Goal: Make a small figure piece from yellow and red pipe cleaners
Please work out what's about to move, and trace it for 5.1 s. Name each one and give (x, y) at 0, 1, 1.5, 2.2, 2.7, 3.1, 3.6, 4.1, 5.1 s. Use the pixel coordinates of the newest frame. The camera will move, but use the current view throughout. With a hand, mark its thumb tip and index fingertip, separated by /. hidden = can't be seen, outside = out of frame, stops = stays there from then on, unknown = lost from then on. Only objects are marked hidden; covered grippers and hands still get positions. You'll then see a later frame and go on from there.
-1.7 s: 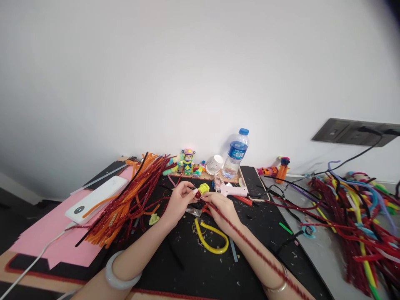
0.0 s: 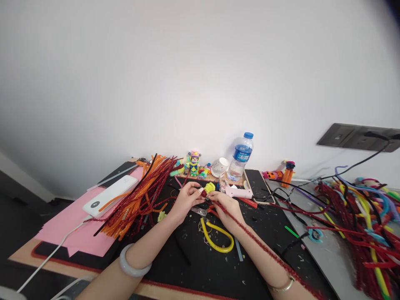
long dark red glitter pipe cleaner: (258, 242) (243, 242) (246, 242) (245, 243) (250, 243) (238, 244) (237, 252) (239, 249) (239, 248)
left hand: (204, 189)/(200, 187) (203, 191)/(202, 185) (203, 191)/(203, 185) (202, 190)/(203, 186) (206, 192)/(204, 184) (205, 190)/(200, 182) (204, 193)/(203, 185) (204, 193)/(203, 186) (208, 199)/(210, 191)
right hand: (215, 202)/(208, 202) (216, 201)/(209, 201) (216, 202)/(209, 201) (216, 201)/(209, 201) (216, 201)/(209, 201) (214, 201)/(206, 198) (217, 200)/(208, 190) (216, 200)/(207, 190) (219, 197)/(214, 185)

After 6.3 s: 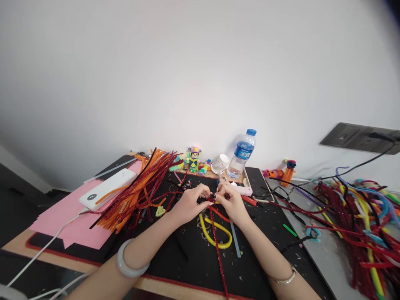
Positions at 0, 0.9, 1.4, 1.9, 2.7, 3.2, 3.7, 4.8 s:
small yellow pipe cleaner figure piece: (212, 197) (210, 183) (213, 191) (211, 191) (198, 175) (200, 175) stops
long dark red glitter pipe cleaner: (217, 246) (239, 244) (267, 176) (256, 168) (177, 147) (171, 147) (167, 151) (168, 159)
pale pink hot glue gun: (238, 189) (238, 189) (238, 189) (238, 189) (230, 188) (228, 186) (222, 194) (222, 193)
left hand: (212, 202)/(211, 197) (204, 187)/(203, 182) (209, 192)/(207, 188) (209, 193)/(205, 188) (192, 177)/(189, 178) (194, 179)/(192, 179) stops
right hand: (215, 195)/(221, 200) (210, 202)/(211, 192) (218, 194)/(215, 195) (218, 195)/(215, 192) (238, 195)/(233, 181) (228, 190)/(226, 181) (218, 196)/(217, 192) (218, 196)/(220, 195)

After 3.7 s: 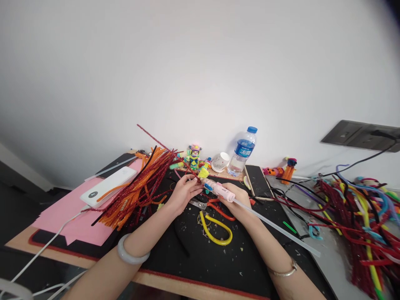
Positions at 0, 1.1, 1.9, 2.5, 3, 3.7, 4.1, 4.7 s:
small yellow pipe cleaner figure piece: (203, 174) (202, 172) (197, 170) (214, 188) (216, 188) (216, 188) (219, 196) (211, 185)
long dark red glitter pipe cleaner: (168, 149) (169, 157) (150, 148) (217, 146) (223, 147) (224, 148) (260, 153) (269, 223)
pale pink hot glue gun: (223, 192) (223, 190) (225, 184) (232, 188) stops
left hand: (198, 179)/(194, 178) (196, 178)/(194, 178) (194, 174)/(190, 175) (208, 185)/(205, 185) (208, 187)/(210, 179) (208, 191)/(213, 183) (211, 197)/(218, 193) (207, 189)/(206, 183)
right hand: (219, 194)/(218, 189) (219, 193)/(221, 193) (228, 189)/(227, 181) (217, 195)/(215, 183) (219, 192)/(218, 184) (219, 193)/(218, 182) (226, 186)/(224, 187) (217, 194)/(212, 192)

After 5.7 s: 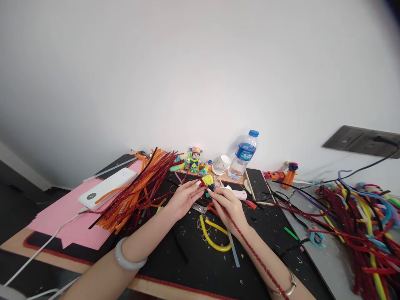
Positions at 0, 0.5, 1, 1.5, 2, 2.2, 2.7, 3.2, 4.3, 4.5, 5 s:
small yellow pipe cleaner figure piece: (208, 181) (209, 181) (211, 182) (213, 183) (213, 184) (214, 183) (214, 185) (214, 184) (213, 188) stops
long dark red glitter pipe cleaner: (246, 241) (244, 240) (251, 238) (258, 234) (263, 232) (265, 230) (265, 237) (272, 214) (269, 211) (267, 210) (259, 197)
left hand: (199, 184)/(201, 181) (201, 185)/(202, 182) (203, 187)/(205, 183) (205, 189)/(208, 189) (206, 190)/(209, 190) (206, 190)/(209, 190) (209, 190)/(212, 190) (207, 189)/(211, 195) (207, 189)/(211, 193) stops
right hand: (215, 200)/(207, 193) (216, 198)/(209, 194) (218, 198)/(212, 196) (221, 195)/(219, 199) (220, 195)/(219, 200) (221, 195)/(220, 201) (218, 198)/(218, 203) (219, 195)/(221, 204) (215, 196)/(217, 202) (215, 196)/(215, 198) (219, 195)/(221, 199)

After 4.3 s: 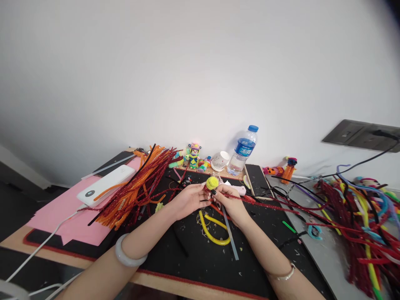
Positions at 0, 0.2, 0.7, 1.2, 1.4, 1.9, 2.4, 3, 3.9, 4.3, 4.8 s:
small yellow pipe cleaner figure piece: (212, 183) (213, 185) (213, 185) (220, 205) (219, 205) (216, 196) (212, 185) (209, 184) (208, 182) (210, 194) (212, 212)
long dark red glitter pipe cleaner: (267, 206) (266, 205) (258, 192) (239, 175) (247, 175) (248, 197) (236, 223) (225, 215) (229, 202) (229, 201) (227, 193)
left hand: (206, 185)/(210, 189) (206, 185)/(210, 189) (206, 185)/(209, 186) (216, 197)/(209, 198) (215, 200)/(210, 200) (213, 196)/(213, 187) (206, 185)/(204, 179) (201, 182)/(199, 181) (201, 181)/(203, 185) (205, 185)/(202, 189) (212, 200)/(205, 199)
right hand: (214, 191)/(217, 198) (214, 192)/(214, 193) (218, 191)/(220, 195) (221, 187)/(224, 198) (221, 187)/(223, 198) (223, 193)/(218, 194) (218, 197)/(213, 198) (212, 200)/(205, 197) (212, 194)/(214, 200) (212, 197)/(218, 202) (213, 195)/(220, 205)

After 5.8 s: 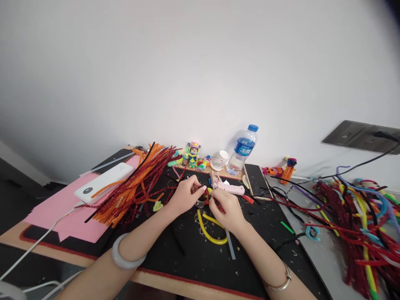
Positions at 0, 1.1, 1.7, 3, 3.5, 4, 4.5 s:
small yellow pipe cleaner figure piece: (209, 192) (211, 186) (215, 203) (211, 201) (211, 196) stops
long dark red glitter pipe cleaner: (217, 203) (204, 187) (208, 199) (209, 195) (208, 191) stops
left hand: (206, 188)/(199, 191) (204, 181)/(197, 188) (210, 192)/(201, 195) (210, 196)/(209, 189) (209, 193)/(209, 187) (208, 193)/(209, 186) (203, 183)/(199, 188)
right hand: (213, 199)/(213, 206) (208, 198)/(207, 205) (213, 198)/(210, 201) (216, 190)/(215, 192) (217, 189)/(216, 193) (217, 188)/(216, 192) (219, 185)/(220, 190)

